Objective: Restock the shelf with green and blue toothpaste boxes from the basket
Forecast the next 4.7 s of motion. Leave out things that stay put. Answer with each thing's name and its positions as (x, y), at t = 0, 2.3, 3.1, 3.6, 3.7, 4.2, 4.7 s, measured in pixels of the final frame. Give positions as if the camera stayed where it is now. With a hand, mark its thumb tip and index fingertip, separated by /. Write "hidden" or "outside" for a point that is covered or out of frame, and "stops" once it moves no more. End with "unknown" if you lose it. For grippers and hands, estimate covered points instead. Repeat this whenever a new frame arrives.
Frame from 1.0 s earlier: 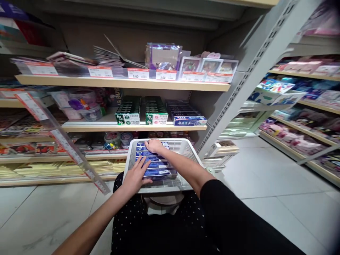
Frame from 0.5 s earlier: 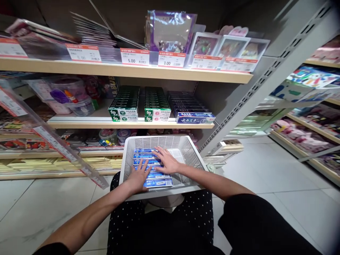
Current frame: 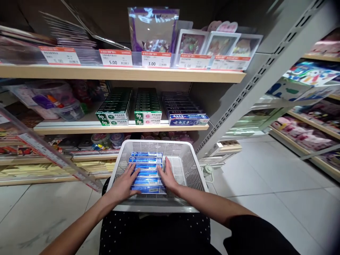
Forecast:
bunch of blue toothpaste boxes: (184, 110) (144, 181) (148, 179) stops
small bunch of blue toothpaste boxes: hidden (174, 103) (176, 98) (178, 113) (178, 114) (136, 151) (140, 148)
left hand: (139, 191)/(140, 168) (129, 169)/(128, 158) (153, 162)/(152, 161) (153, 161)/(152, 159) (153, 161)/(151, 159) (150, 182)/(148, 166) (148, 184)/(149, 168)
right hand: (154, 171)/(164, 156) (162, 170)/(162, 160) (175, 97)/(175, 85) unknown

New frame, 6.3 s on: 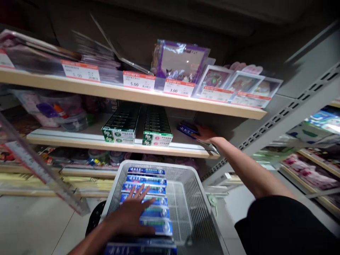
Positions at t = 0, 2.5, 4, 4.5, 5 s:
bunch of green and pink toothpaste boxes: (157, 129) (186, 211) (168, 172) stops
small bunch of green and pink toothpaste boxes: hidden (165, 123) (152, 115) (152, 118) (180, 146)
left hand: (151, 232)/(156, 198) (175, 185)/(178, 182) (159, 130)/(159, 118) (156, 125)/(157, 118) (184, 162)/(187, 143)
right hand: (194, 137)/(199, 128) (217, 189)/(198, 180) unknown

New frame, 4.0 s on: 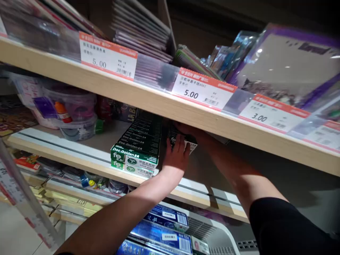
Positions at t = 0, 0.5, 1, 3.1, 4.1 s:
small bunch of green and pink toothpaste boxes: (182, 140) (183, 145) (245, 221) hidden hidden
bunch of green toothpaste boxes: (139, 145) (139, 145) (139, 145) (141, 159) outside
left hand: (186, 161)/(189, 144) (183, 153)/(186, 144) outside/(252, 212) (119, 128)/(144, 139) outside

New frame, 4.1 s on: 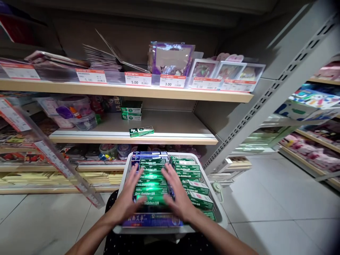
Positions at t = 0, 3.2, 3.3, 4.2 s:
small bunch of green toothpaste boxes: (132, 110) (190, 170) stops
left hand: (147, 192)/(144, 169) (194, 177)/(190, 165) (194, 177)/(190, 166) (142, 148)/(141, 147)
right hand: (165, 191)/(164, 170) (212, 174)/(203, 161) (211, 174)/(203, 161) unknown

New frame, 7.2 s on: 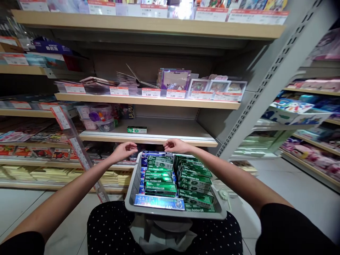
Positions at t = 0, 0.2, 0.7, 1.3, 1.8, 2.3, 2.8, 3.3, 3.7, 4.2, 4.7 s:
green toothpaste box: (159, 164) (158, 161) (157, 159) (150, 153) (137, 137) (136, 134) stops
left hand: (137, 150)/(136, 147) (146, 163)/(147, 154) (148, 157)/(147, 156) (142, 157)/(141, 153) (129, 137)/(127, 134) (129, 133)/(126, 130) (130, 131)/(127, 130) (131, 131)/(126, 128) (124, 142)/(123, 139) (144, 196)/(143, 185) (145, 190)/(143, 184)
right hand: (165, 151)/(164, 147) (170, 168)/(165, 157) (167, 163)/(164, 157) (159, 157)/(160, 152) (144, 139)/(148, 134) (143, 134)/(146, 130) (144, 133)/(145, 130) (143, 134)/(145, 129) (154, 145)/(154, 137) (180, 197)/(177, 187) (174, 192)/(172, 185)

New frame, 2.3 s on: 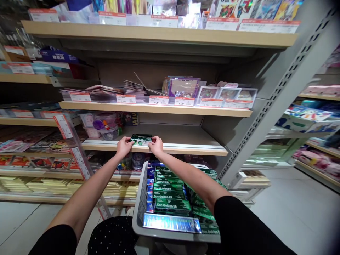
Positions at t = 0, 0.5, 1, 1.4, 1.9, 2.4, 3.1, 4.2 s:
green toothpaste box: (173, 205) (173, 205) (173, 205) (173, 205) (173, 205) (169, 208) (164, 194) (140, 142)
left hand: (134, 142)/(131, 139) (135, 140)/(132, 138) (136, 140)/(131, 136) (130, 152)/(129, 149) (155, 217)/(153, 203) (156, 209)/(152, 202) (145, 193)/(142, 187) (132, 141)/(131, 139)
right hand: (149, 143)/(151, 139) (149, 142)/(150, 138) (149, 142)/(151, 137) (163, 156)/(162, 148) (196, 220)/(192, 206) (188, 212)/(185, 204) (179, 197)/(178, 189) (152, 143)/(151, 141)

